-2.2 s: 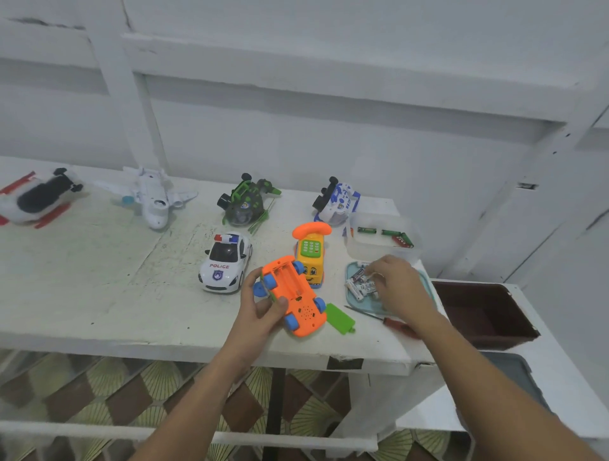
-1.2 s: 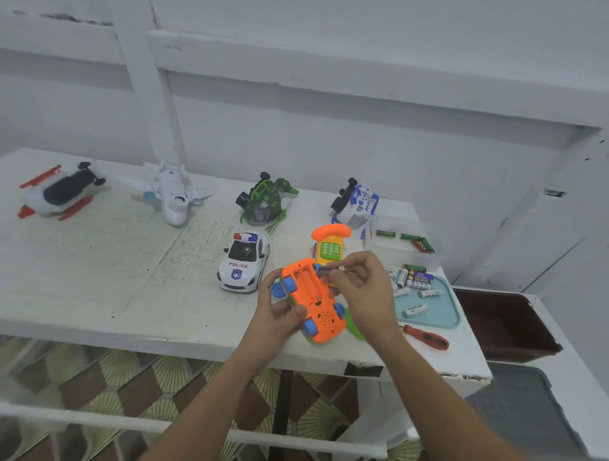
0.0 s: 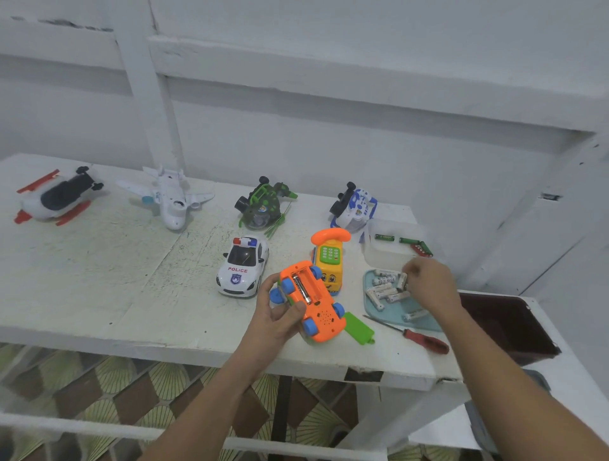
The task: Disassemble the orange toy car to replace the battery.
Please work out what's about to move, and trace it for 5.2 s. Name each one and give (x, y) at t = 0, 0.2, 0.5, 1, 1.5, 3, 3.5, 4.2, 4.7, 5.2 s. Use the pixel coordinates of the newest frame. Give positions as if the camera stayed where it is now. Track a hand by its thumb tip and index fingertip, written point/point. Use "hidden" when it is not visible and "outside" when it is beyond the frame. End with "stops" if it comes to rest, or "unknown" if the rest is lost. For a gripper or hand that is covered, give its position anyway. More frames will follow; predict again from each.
green battery cover: (359, 329) (359, 329) (359, 329) (359, 329) (359, 329) (359, 329) (359, 329) (356, 325) (347, 282) (312, 290)
dark AA battery: hidden hidden hidden hidden (420, 249) (310, 286) (310, 286) (310, 287) (313, 287) hidden
right hand: (414, 277)/(401, 271) (429, 290)/(409, 278) (425, 284)/(406, 276) (421, 281)/(414, 282) (422, 243)/(422, 238) (308, 277)/(305, 273) (321, 271)/(322, 266) (361, 333)/(361, 317) (350, 296)/(356, 283) (322, 300)/(325, 291)

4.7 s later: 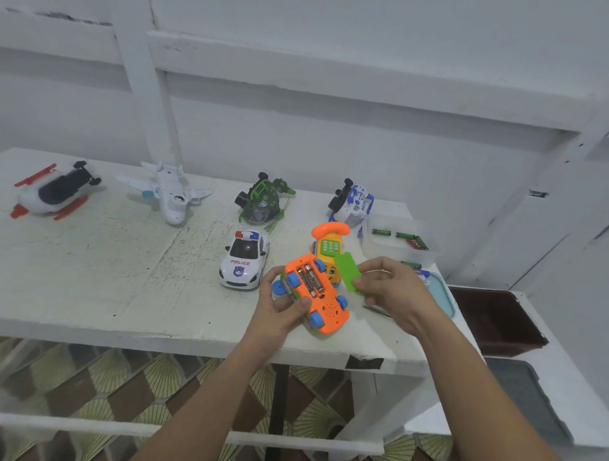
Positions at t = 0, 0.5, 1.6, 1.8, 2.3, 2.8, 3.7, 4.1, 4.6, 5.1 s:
green battery cover: (348, 272) (315, 280) (315, 278) (316, 278) (317, 279) (317, 280) (315, 278) (311, 278) stops
left hand: (310, 302)/(292, 271) (311, 305)/(292, 271) (312, 303)/(293, 270) (311, 302)/(294, 271) (311, 303)/(294, 272) (311, 303)/(295, 272) (313, 302)/(295, 269) (311, 301)/(296, 272) (310, 290)/(290, 267) (309, 289)/(290, 268)
right hand: (352, 285)/(357, 273) (324, 290)/(327, 282) (325, 283)/(327, 276) (326, 284)/(326, 277) (327, 286)/(328, 277) (327, 288)/(328, 279) (325, 287)/(329, 280) (318, 283)/(327, 278) (322, 290)/(326, 283) (324, 284)/(324, 281)

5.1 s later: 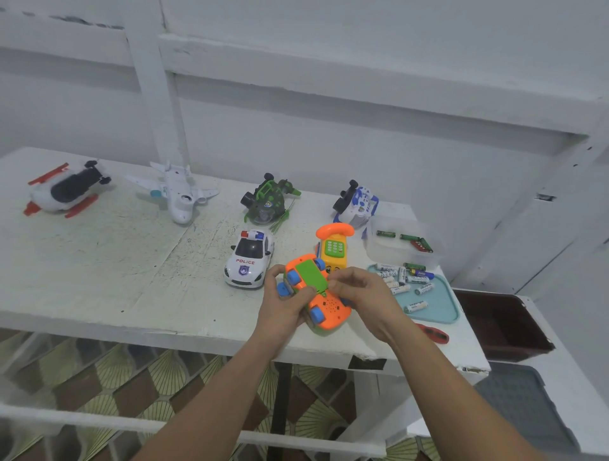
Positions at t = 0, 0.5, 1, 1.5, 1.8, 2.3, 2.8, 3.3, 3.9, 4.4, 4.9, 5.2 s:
orange and green toy car: (317, 293) (316, 292) (317, 293) (317, 292) (317, 292) (318, 294) (318, 295) (318, 297) (317, 298) (316, 298) (312, 296) (303, 289)
red-handled screwdriver: (430, 333) (414, 326) (429, 277) (375, 276) (372, 275) (361, 274) (358, 291) (355, 293) (353, 292) (357, 287) (361, 303) (354, 302)
left hand: (312, 289)/(295, 268) (312, 290)/(294, 268) (314, 291)/(296, 269) (314, 292)/(294, 268) (313, 293)/(295, 270) (320, 294)/(298, 270) (320, 294)/(298, 268) (322, 294)/(298, 268) (321, 297)/(297, 268) (321, 296)/(297, 268) (318, 296)/(295, 262) (310, 291)/(287, 253)
right hand: (327, 284)/(328, 281) (416, 329)/(432, 331) (439, 271)/(450, 273) (375, 266)/(383, 254) (370, 264)/(377, 254) (349, 265)/(365, 262) (365, 271)/(368, 280) (369, 294)/(386, 296) (366, 273)/(372, 298) (363, 279)/(370, 274) (369, 288)/(382, 311) (356, 300)/(375, 300)

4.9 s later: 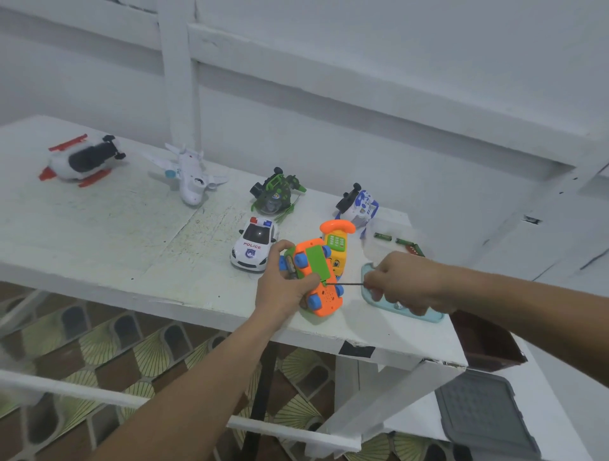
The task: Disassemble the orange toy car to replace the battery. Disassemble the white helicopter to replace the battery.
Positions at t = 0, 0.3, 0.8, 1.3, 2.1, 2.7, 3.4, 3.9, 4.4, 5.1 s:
orange and green toy car: (315, 278) (308, 270) (307, 269) (303, 267) (298, 253) (319, 265) (249, 216) (142, 220) (144, 223) (147, 226)
green battery cover: (318, 262) (313, 255) (315, 256) (308, 254) (299, 239) (320, 249) hidden hidden hidden hidden
red-handled screwdriver: (363, 284) (356, 281) (360, 286) (350, 281) (363, 309) stops
left hand: (321, 278)/(302, 246) (315, 273)/(297, 236) (310, 275)/(296, 237) (303, 273)/(285, 235) (299, 255)/(284, 226) (318, 262)/(304, 240) (221, 214)/(204, 174) (128, 203)/(131, 192) (136, 210)/(139, 200) (56, 142)/(42, 128)
right hand: (369, 276)/(378, 296) (356, 284)/(373, 285) (368, 280)/(368, 302) (353, 279)/(373, 290) (370, 312)/(371, 317) (368, 300)/(367, 293) (245, 224)/(262, 207) (156, 219)/(156, 212) (151, 217)/(144, 223) (84, 152)/(80, 148)

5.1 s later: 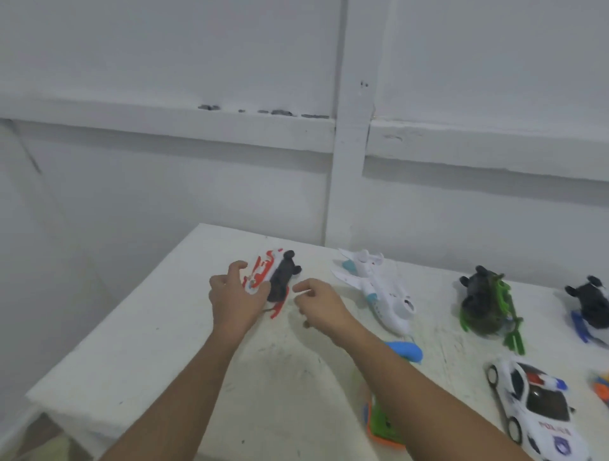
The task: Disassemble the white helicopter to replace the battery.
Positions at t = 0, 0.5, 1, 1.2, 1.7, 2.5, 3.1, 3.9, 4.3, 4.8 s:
white and red toy helicopter: (271, 278) (263, 265) (369, 246) (486, 295) outside outside outside outside outside outside
black helicopter battery cover: (283, 274) (272, 262) (376, 232) (495, 284) outside outside outside outside outside outside
left hand: (265, 282)/(247, 265) (254, 288)/(245, 267) (379, 262)/(359, 254) (554, 315)/(508, 274) outside outside outside outside outside outside
right hand: (300, 295)/(293, 289) (271, 282)/(269, 273) (408, 262)/(418, 251) (565, 332)/(581, 317) outside outside outside outside outside outside

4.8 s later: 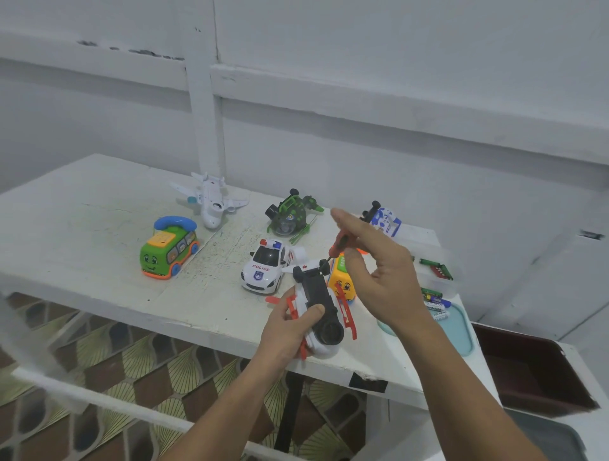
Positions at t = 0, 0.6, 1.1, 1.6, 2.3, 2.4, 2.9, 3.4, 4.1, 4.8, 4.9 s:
red-handled screwdriver: (339, 247) (347, 242) (357, 244) (349, 236) (333, 221) (338, 220) (366, 250) (366, 247) (380, 220) (376, 239) (384, 240)
white and red toy helicopter: (317, 306) (317, 307) (316, 307) (317, 308) (317, 309) (316, 308) (315, 307) (321, 309) (321, 276) (354, 262) (366, 261)
black helicopter battery cover: (316, 293) (316, 293) (316, 293) (317, 294) (316, 292) (315, 291) (329, 306) (337, 317) (340, 288) (382, 278) (395, 276)
left hand: (331, 298)/(306, 285) (330, 301)/(306, 286) (321, 307)/(309, 289) (328, 303)/(309, 286) (331, 303)/(306, 284) (331, 302)/(308, 285) (317, 296)/(312, 288) (330, 305)/(317, 288) (329, 267)/(324, 261) (369, 261)/(358, 251) (381, 259)/(368, 247)
right hand: (348, 246)/(333, 209) (338, 254)/(344, 213) (349, 250)/(366, 216) (340, 245)/(348, 214) (325, 240)/(320, 189) (329, 241)/(326, 189) (351, 267)/(360, 217) (340, 263)/(380, 213) (356, 226)/(389, 182) (364, 243)/(357, 223) (374, 245)/(370, 228)

